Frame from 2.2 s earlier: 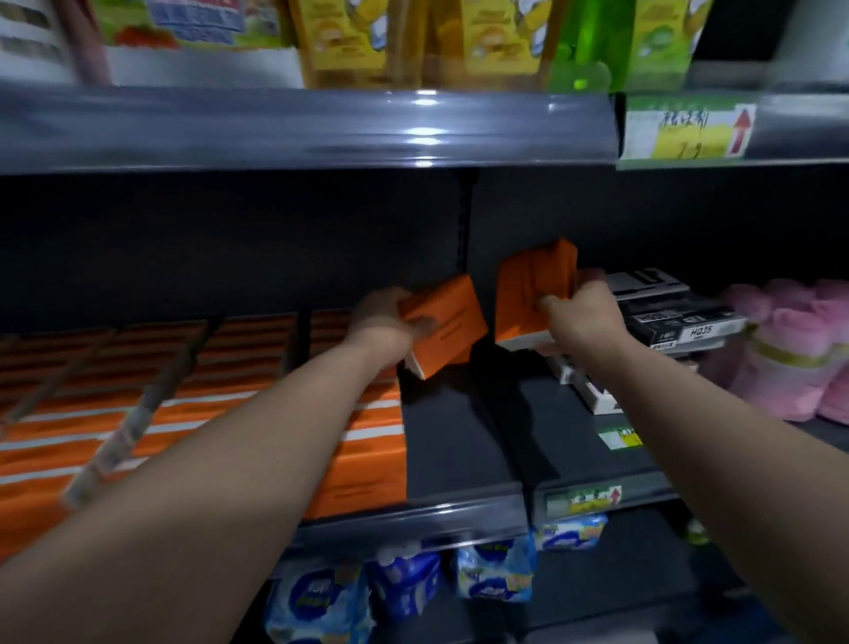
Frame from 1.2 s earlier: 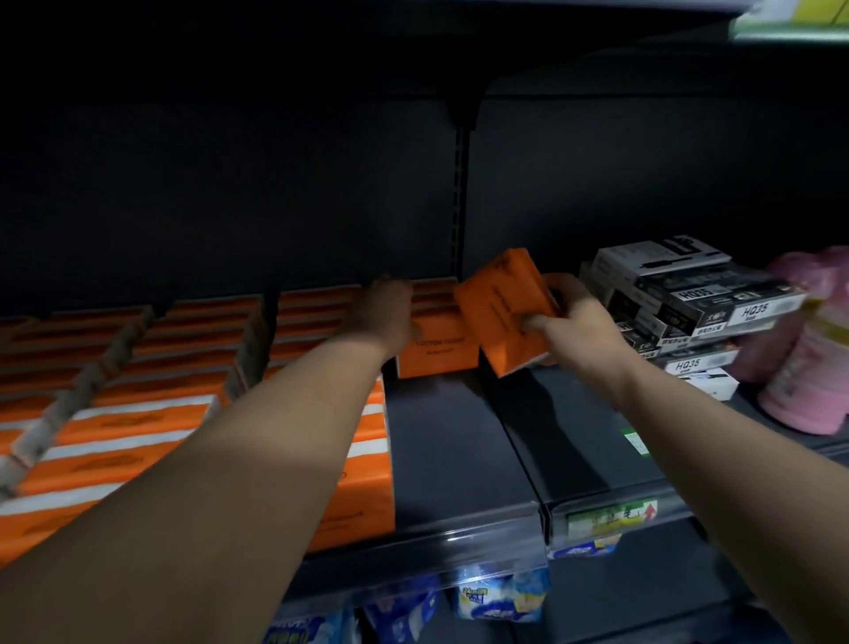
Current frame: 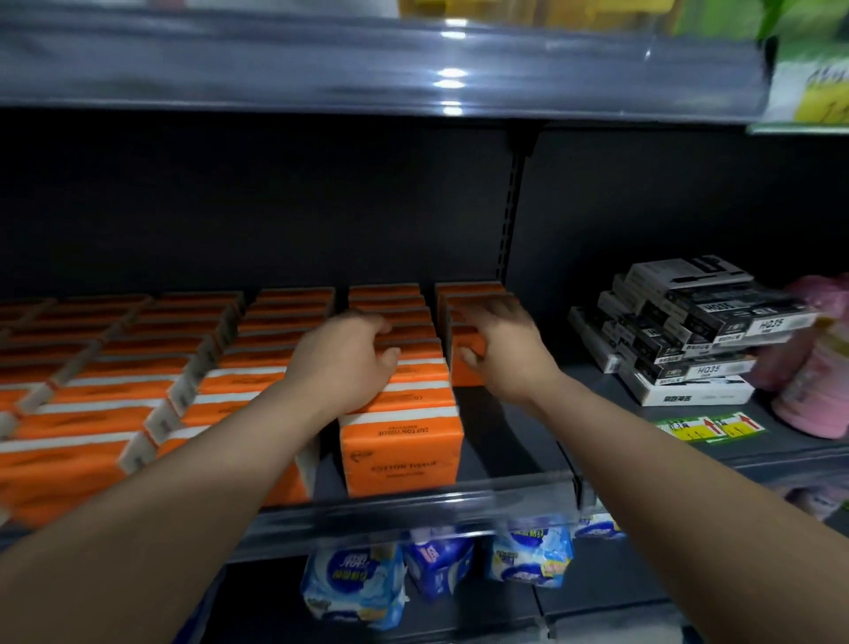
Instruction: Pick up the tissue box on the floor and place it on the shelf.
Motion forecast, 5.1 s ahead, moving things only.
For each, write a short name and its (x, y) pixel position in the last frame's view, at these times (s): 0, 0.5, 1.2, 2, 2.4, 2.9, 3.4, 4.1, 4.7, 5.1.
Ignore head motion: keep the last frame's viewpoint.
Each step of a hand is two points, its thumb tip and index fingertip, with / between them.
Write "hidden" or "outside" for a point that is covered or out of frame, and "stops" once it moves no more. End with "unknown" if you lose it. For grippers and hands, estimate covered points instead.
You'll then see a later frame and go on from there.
orange tissue pack: (468, 356) (501, 362) (501, 362) (501, 362) (501, 362) (501, 362) (501, 362) (501, 362) (501, 362) hidden
orange tissue pack: hidden hidden outside outside outside outside outside (151, 445) (506, 323) (506, 362)
orange tissue pack: hidden hidden outside outside outside outside outside (392, 402) (616, 284) (606, 307)
left hand: (400, 342)/(391, 314) (90, 543)/(96, 498) outside outside outside outside outside (145, 452)/(136, 429) (495, 319)/(465, 292) (494, 352)/(482, 317)
right hand: (458, 346)/(454, 299) (219, 482)/(217, 411) outside outside outside outside outside (383, 390)/(419, 375) (623, 288)/(648, 282) (615, 311)/(635, 308)

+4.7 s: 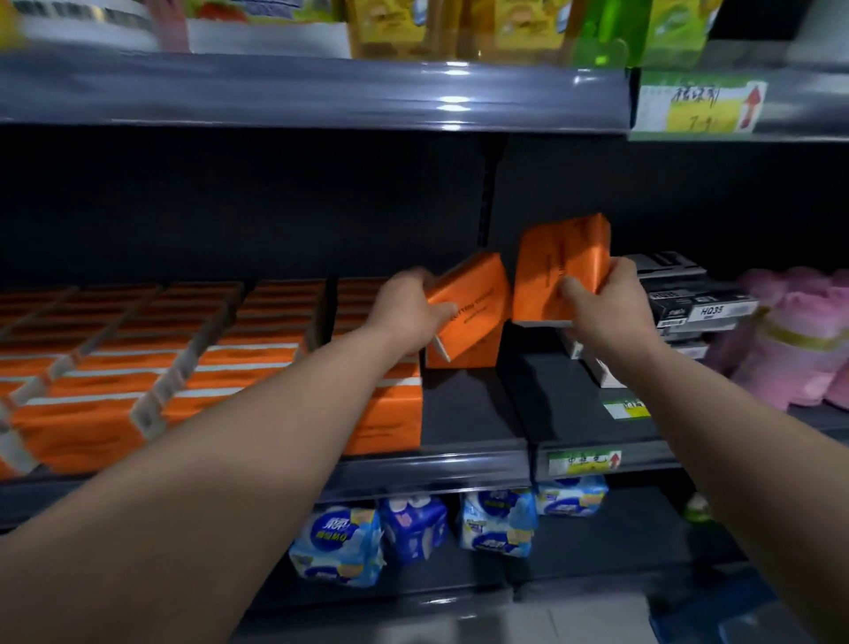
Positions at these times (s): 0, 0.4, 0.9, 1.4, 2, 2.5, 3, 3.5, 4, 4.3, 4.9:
orange tissue pack: (466, 305) (473, 343) (470, 351) (437, 346) hidden hidden hidden hidden hidden hidden hidden
orange tissue pack: (560, 271) (558, 293) (535, 313) (479, 359) (459, 368) (468, 379) stops
left hand: (455, 302)/(432, 279) (461, 334)/(453, 304) (457, 338)/(448, 312) (410, 323)/(408, 313) (399, 340)/(395, 322) (220, 418)/(226, 392) outside outside outside outside outside
right hand: (563, 273)/(588, 269) (564, 296)/(584, 294) (542, 320)/(556, 300) (494, 362)/(483, 334) (471, 363)/(468, 312) (311, 425)/(303, 369) outside/(46, 620) outside outside outside outside

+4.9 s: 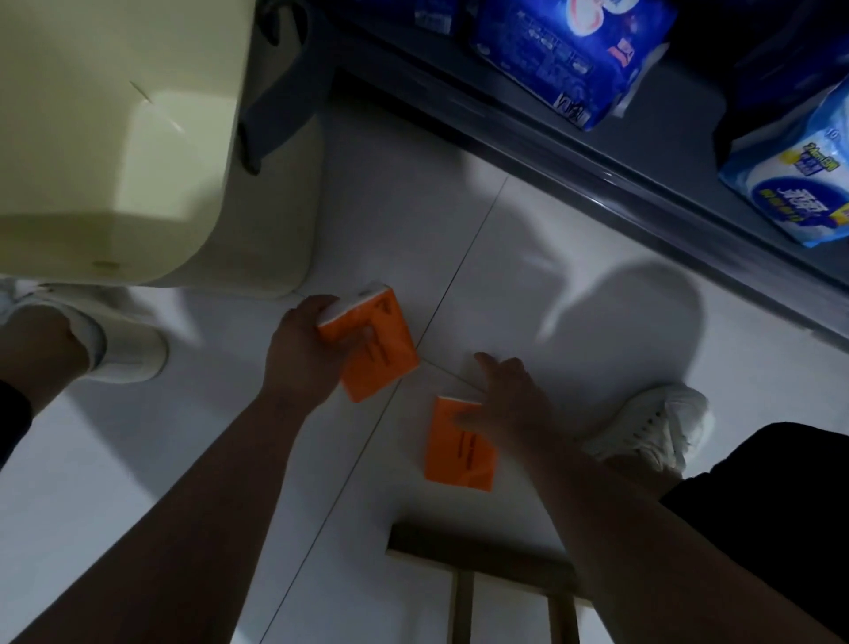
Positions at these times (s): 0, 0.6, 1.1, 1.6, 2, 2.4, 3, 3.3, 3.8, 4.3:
orange tissue pack: (371, 343) (368, 333) (495, 242) hidden hidden hidden hidden hidden hidden hidden
orange tissue pack: (463, 444) (475, 403) (640, 271) hidden hidden hidden hidden hidden hidden hidden
left hand: (375, 330)/(346, 311) (376, 324)/(348, 303) (445, 222)/(389, 121) unknown
right hand: (454, 416)/(477, 351) (465, 387)/(475, 358) (625, 230)/(673, 224) unknown

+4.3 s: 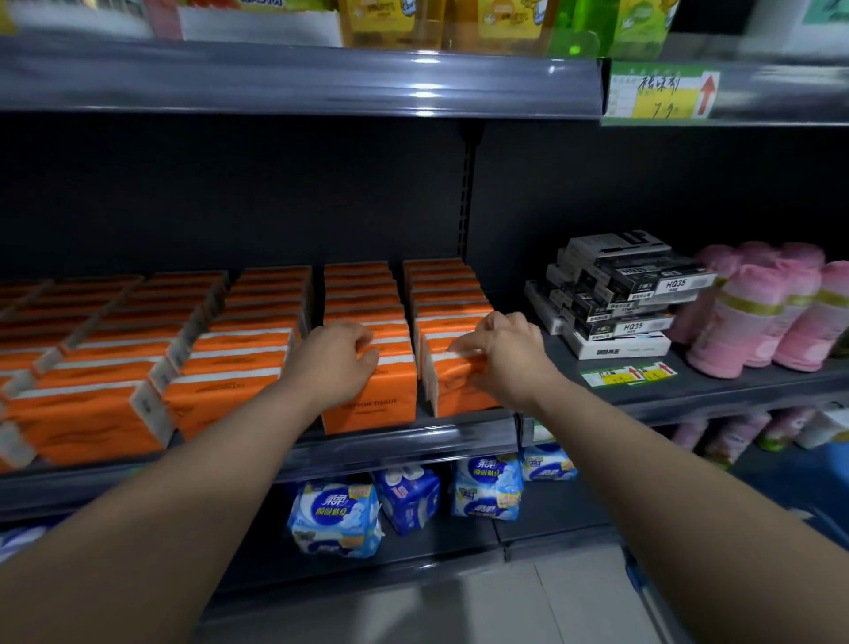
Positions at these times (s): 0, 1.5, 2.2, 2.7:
orange tissue pack: (462, 376) (474, 382) (484, 381) (484, 381)
left hand: (378, 344)/(371, 329) (414, 319)/(422, 304) (237, 396)/(241, 368) outside
right hand: (469, 369)/(445, 339) (494, 320)/(496, 304) (384, 359)/(391, 327) (132, 381)/(142, 334)

